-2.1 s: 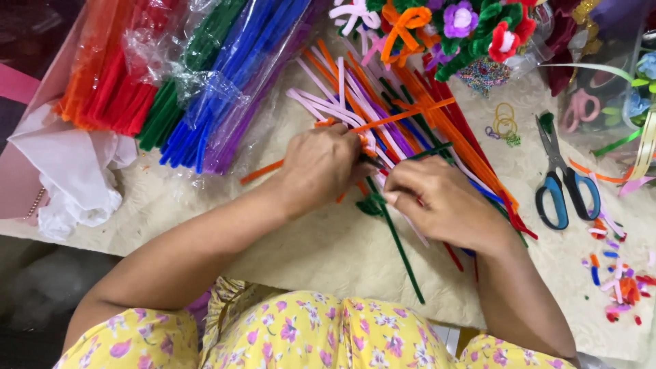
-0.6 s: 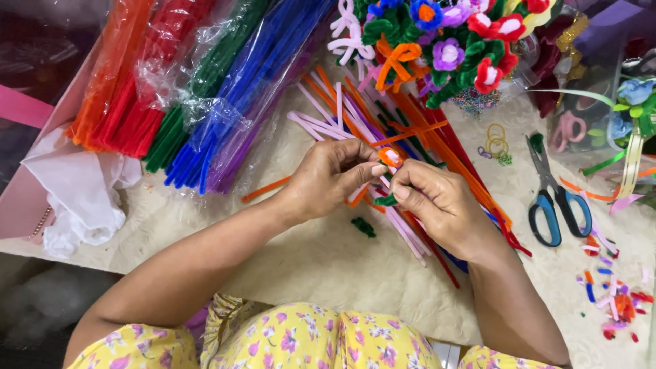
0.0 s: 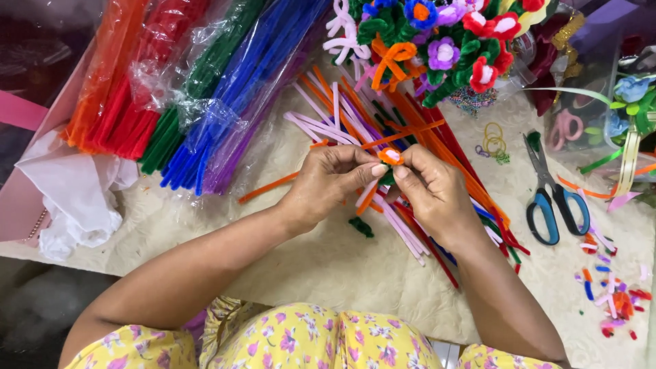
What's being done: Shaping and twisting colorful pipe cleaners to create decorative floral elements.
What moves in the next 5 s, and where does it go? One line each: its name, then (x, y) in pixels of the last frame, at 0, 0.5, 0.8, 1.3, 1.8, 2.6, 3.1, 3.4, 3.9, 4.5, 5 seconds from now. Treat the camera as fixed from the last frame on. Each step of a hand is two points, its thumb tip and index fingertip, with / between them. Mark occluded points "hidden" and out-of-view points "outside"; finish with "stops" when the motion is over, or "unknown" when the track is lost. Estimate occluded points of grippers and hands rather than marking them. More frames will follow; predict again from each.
orange pipe cleaner flower with green leaves: (390, 161) (389, 157) (393, 160) (393, 157) (382, 146) (391, 158) (386, 147) (382, 148) (411, 203) (383, 148) (417, 215)
left hand: (382, 168)/(385, 166) (385, 168)/(390, 158) (385, 175)/(388, 158) (378, 166)/(383, 159) (364, 151)/(373, 153) (374, 163)/(382, 160) (365, 152)/(367, 152) (362, 153)/(361, 155) (393, 206)/(392, 207) (363, 153)/(363, 153) (398, 209)/(400, 209)
right hand: (396, 166)/(389, 183) (401, 156)/(387, 165) (404, 152)/(390, 165) (406, 161)/(396, 168) (394, 173)/(389, 163) (389, 166)/(396, 174) (390, 170)/(395, 176) (398, 188)/(398, 196) (404, 176)/(401, 192) (387, 189)/(387, 191) (413, 178)/(412, 198)

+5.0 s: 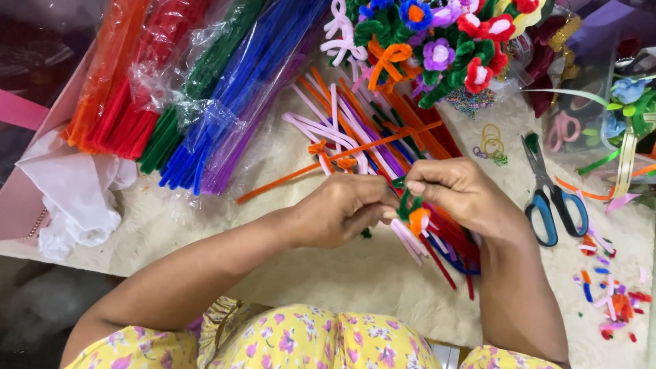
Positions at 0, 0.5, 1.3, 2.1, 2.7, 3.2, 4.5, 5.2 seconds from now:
orange pipe cleaner flower with green leaves: (415, 217) (392, 165) (412, 200) (383, 174) (375, 162) (377, 166) (369, 153) (375, 162)
left hand: (396, 211)/(397, 211) (376, 166)/(375, 166) (389, 197)/(393, 199) (383, 183)/(383, 192) (386, 180)/(381, 172) (381, 179)/(386, 171) (383, 173)/(378, 167) (385, 183)/(382, 174)
right hand: (411, 180)/(410, 201) (379, 189)/(389, 207) (408, 191)/(404, 198) (383, 197)/(378, 206) (382, 183)/(377, 202) (388, 190)/(382, 207) (375, 182)/(373, 205) (378, 187)/(379, 213)

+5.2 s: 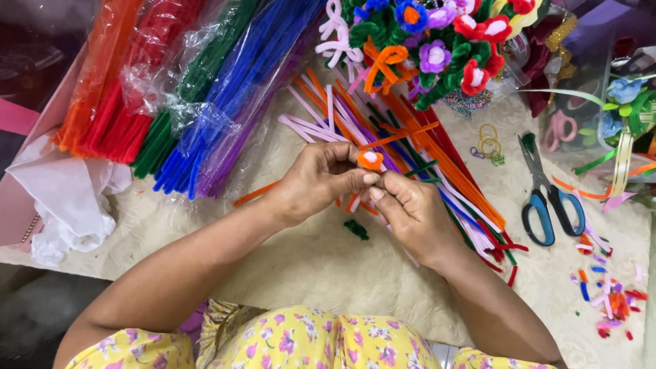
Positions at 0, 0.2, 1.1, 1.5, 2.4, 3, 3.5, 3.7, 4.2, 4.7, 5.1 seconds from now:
orange pipe cleaner flower with green leaves: (370, 162) (375, 161) (372, 155) (367, 154) (373, 161) (381, 159) (388, 170) (392, 178) (390, 178) (391, 184) (389, 172)
left hand: (381, 182)/(378, 174) (381, 179)/(377, 173) (385, 176)/(385, 172) (379, 178)/(374, 172) (374, 181)/(372, 185) (376, 174)/(379, 178) (379, 184)/(382, 186) (381, 193)/(376, 201) (390, 195)/(373, 207) (386, 194)/(382, 193) (385, 194)/(382, 186)
right hand: (374, 186)/(375, 213) (373, 184)/(375, 213) (376, 184)/(369, 204) (371, 188)/(368, 209) (403, 164)/(390, 164) (394, 179)/(387, 181) (396, 172)/(387, 158) (395, 180)/(388, 175) (396, 174)/(380, 174) (408, 189)/(400, 194) (405, 172)/(398, 179)

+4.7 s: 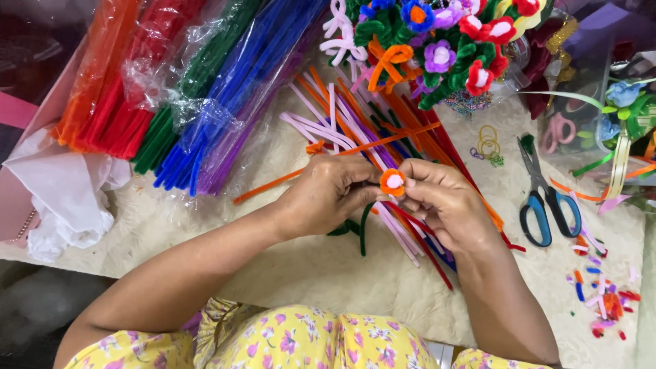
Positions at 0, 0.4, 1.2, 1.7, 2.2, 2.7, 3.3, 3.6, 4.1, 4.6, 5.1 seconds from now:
orange pipe cleaner flower with green leaves: (393, 183) (390, 172) (368, 146) (377, 167) (368, 189) (366, 186) (373, 183) (381, 198) (385, 206) (384, 202) (374, 187)
left hand: (387, 194)/(384, 192) (386, 193)/(383, 186) (374, 160)/(379, 164) (394, 191)/(386, 188) (376, 208)/(377, 211) (381, 213)/(370, 210) (374, 203)/(370, 203) (376, 215)/(371, 208) (378, 218)/(374, 216) (377, 218)/(369, 220) (374, 208)/(369, 213)
right hand: (409, 188)/(401, 194) (406, 172)/(399, 179) (384, 174)/(380, 182) (381, 207)/(378, 211) (382, 219)/(379, 230) (378, 220)/(373, 224) (386, 206)/(376, 217) (404, 206)/(390, 196) (397, 214)/(388, 213) (405, 209)/(395, 190) (378, 220)/(369, 215)

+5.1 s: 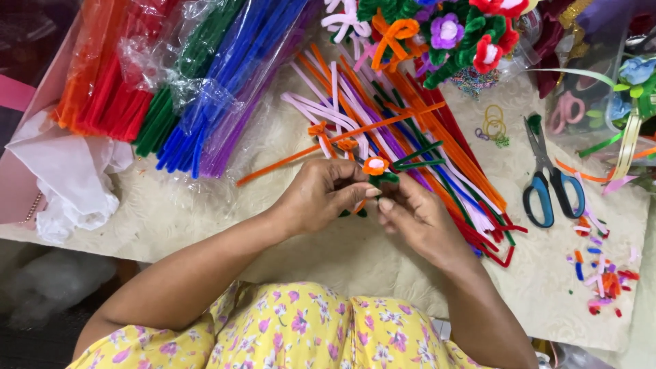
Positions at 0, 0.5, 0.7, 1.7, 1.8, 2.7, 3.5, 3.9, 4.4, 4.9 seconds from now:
orange pipe cleaner flower with green leaves: (376, 169) (380, 175) (370, 169) (405, 146) (404, 146) (388, 153) (382, 156) (371, 154) stops
orange and pink pipe cleaner flower: (347, 145) (347, 145) (347, 145) (354, 142) (353, 140) (365, 129) (365, 129) (365, 129) (365, 129) (372, 133)
left hand: (376, 190)/(370, 195) (373, 190)/(365, 191) (370, 188)/(365, 184) (351, 162)/(337, 151) (351, 161)/(338, 154) (374, 172)/(373, 170) (371, 176)/(376, 170) (362, 150)/(367, 145) (341, 135)/(346, 126) (354, 146)/(351, 137)
right hand: (380, 202)/(371, 197) (386, 194)/(377, 206) (390, 191)/(382, 202) (418, 172)/(412, 177) (418, 172)/(412, 175) (399, 182)/(391, 181) (432, 168)/(418, 153) (430, 169)/(416, 149) (425, 173)/(425, 164) (439, 155)/(439, 146)

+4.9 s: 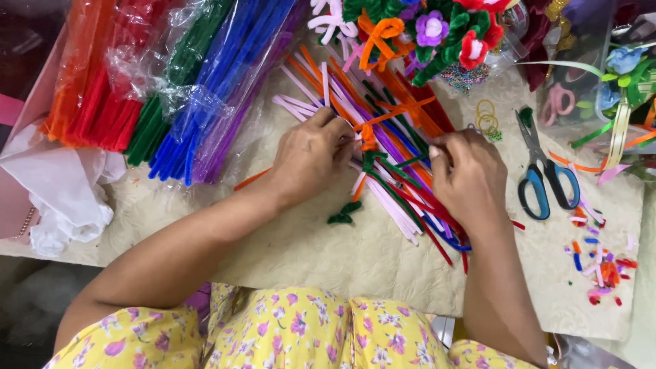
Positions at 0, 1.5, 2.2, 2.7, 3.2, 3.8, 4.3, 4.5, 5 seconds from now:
orange and pink pipe cleaner flower: (367, 134) (355, 126) (365, 146) (369, 153) (367, 151) (372, 171) (373, 156) (368, 144) (390, 206)
long green pipe cleaner: (415, 160) (547, 142) (470, 170) (469, 165) (462, 167) (456, 178) (429, 176) (439, 191) (420, 173)
left hand: (350, 147)/(346, 139) (348, 137)/(348, 149) (357, 150)/(351, 172) (364, 163)/(359, 176) (364, 163)/(345, 180) (364, 179)/(350, 187) (356, 172)/(360, 178) (353, 159)/(351, 163) (369, 202)/(363, 203)
right hand: (435, 153)/(435, 144) (596, 121)/(604, 110) (429, 159)/(419, 162) (429, 152)/(417, 154) (425, 151)/(417, 158) (382, 184)/(389, 191) (389, 159)/(384, 166) (390, 183)/(388, 188) (379, 180)/(383, 186)

